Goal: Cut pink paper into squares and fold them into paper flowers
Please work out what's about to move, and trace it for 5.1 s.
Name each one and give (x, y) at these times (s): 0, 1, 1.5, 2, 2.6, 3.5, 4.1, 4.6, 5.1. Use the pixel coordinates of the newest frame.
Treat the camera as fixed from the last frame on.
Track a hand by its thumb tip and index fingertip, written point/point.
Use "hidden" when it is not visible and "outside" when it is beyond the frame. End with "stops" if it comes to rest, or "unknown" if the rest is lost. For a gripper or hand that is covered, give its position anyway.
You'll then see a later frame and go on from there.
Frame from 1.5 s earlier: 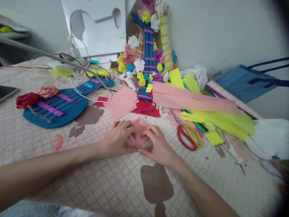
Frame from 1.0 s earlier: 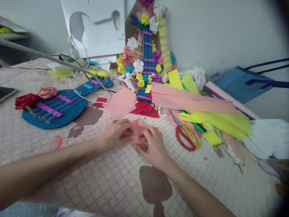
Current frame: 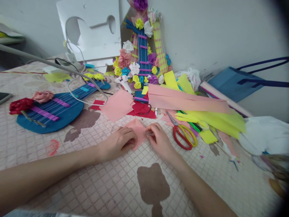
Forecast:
folded pink paper: (137, 132) (136, 135) (135, 135) (140, 137) (143, 136) (138, 136) stops
left hand: (132, 143)/(134, 145) (127, 131)/(132, 131) (124, 130)/(133, 125) (128, 130)/(133, 125) (131, 142)/(135, 144) (127, 140)/(128, 142) stops
right hand: (151, 136)/(145, 133) (149, 132)/(147, 130) (142, 125)/(143, 127) (151, 131)/(148, 130) (152, 138)/(148, 138) (147, 144)/(145, 145) stops

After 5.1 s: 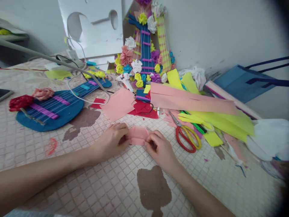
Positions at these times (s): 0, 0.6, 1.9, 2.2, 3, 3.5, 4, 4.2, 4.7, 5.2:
folded pink paper: (138, 136) (138, 135) (137, 135) (138, 136) (138, 136) (137, 126) (139, 127) (140, 128) (143, 128) (147, 131)
left hand: (128, 139)/(127, 141) (127, 140)/(127, 142) (124, 139)/(127, 136) (125, 135)/(125, 130) (131, 132)/(132, 129) (132, 125)/(130, 119) (144, 134)/(140, 133) (138, 139)/(135, 132) (133, 123)/(135, 125) (136, 133)/(139, 133)
right hand: (148, 143)/(148, 147) (147, 142)/(148, 146) (149, 143)/(147, 143) (152, 140)/(153, 140) (149, 135)/(151, 135) (150, 133)/(149, 131) (141, 142)/(142, 139) (149, 138)/(145, 139) (156, 137)/(151, 134) (159, 133)/(155, 127)

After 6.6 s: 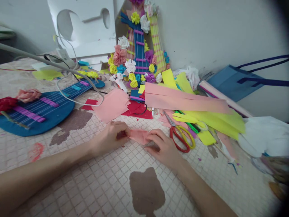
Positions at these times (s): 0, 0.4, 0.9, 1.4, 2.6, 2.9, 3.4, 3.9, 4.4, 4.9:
left hand: (126, 136)/(127, 138) (125, 139)/(126, 142) (127, 140)/(126, 142) (128, 140)/(126, 141) (128, 140)/(125, 142) (127, 140)/(125, 143) (127, 140)/(125, 142) (128, 140)/(125, 143) (127, 140)/(129, 140) (133, 142)/(129, 140)
right hand: (148, 146)/(146, 141) (150, 143)/(146, 144) (148, 144)/(148, 145) (148, 143)/(148, 146) (148, 143)/(148, 145) (148, 142)/(148, 144) (147, 142)/(148, 145) (147, 142)/(148, 145) (148, 143)/(146, 143) (142, 141)/(144, 141)

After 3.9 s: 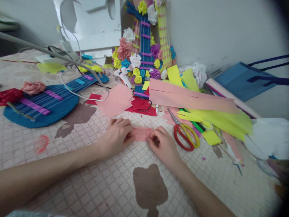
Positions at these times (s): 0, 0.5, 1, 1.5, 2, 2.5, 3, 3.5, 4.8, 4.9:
left hand: (131, 136)/(128, 139) (131, 135)/(132, 136) (137, 138)/(133, 136) (131, 135)/(135, 135) (132, 136)/(135, 137) (134, 135)/(137, 134) (134, 134)/(139, 134) (135, 131)/(132, 132) (132, 128)/(132, 129) (132, 128)/(131, 129)
right hand: (151, 139)/(152, 141) (152, 139)/(149, 140) (146, 138)/(148, 137) (150, 140)/(147, 135) (153, 140)/(145, 139) (152, 138)/(146, 137) (151, 136)/(146, 134) (151, 133)/(151, 134) (151, 130)/(152, 131) (151, 131)/(152, 131)

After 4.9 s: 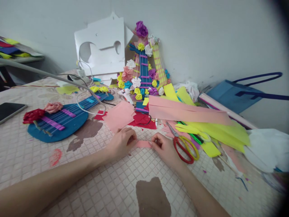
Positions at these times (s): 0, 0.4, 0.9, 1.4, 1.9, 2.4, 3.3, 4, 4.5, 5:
folded pink paper: (144, 144) (141, 147) (143, 146) (142, 145) (141, 142) (142, 142) (142, 151) (143, 143) (151, 142) (177, 127)
left hand: (134, 140)/(134, 142) (141, 147)/(138, 147) (139, 147)/(138, 148) (139, 146)/(136, 148) (136, 138)/(135, 140) (137, 140)/(136, 141) (140, 147)/(138, 151) (135, 135)/(133, 138) (147, 139)/(142, 142) (180, 129)/(179, 133)
right hand: (152, 143)/(153, 143) (148, 147)/(150, 149) (144, 150)/(143, 151) (145, 150)/(144, 147) (151, 143)/(151, 147) (151, 143)/(152, 147) (146, 148)/(146, 152) (154, 143)/(155, 148) (166, 141)/(165, 144) (181, 146)/(182, 137)

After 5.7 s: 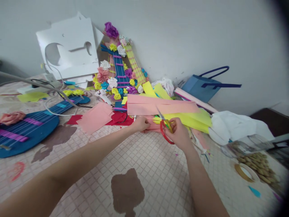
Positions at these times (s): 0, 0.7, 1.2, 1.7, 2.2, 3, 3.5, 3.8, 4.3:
folded pink paper: (154, 126) (147, 124) stops
red and yellow scissors: (166, 125) (156, 135) stops
pink paper square: (96, 118) (96, 118) (97, 115) (104, 124) (115, 137) (114, 137) (113, 134) (115, 133) (115, 137)
left hand: (149, 127)/(149, 130) (132, 132)/(131, 132) (86, 135)/(96, 129) (100, 139)/(108, 136) (108, 152)/(114, 151) (108, 153)/(110, 156) (107, 147)/(108, 150) (109, 148)/(109, 153) (106, 146)/(108, 150)
right hand: (165, 129)/(170, 123) (156, 130)/(159, 131) (132, 147)/(132, 150) (125, 150)/(121, 144) (124, 148)/(121, 149) (122, 155)/(116, 153) unknown

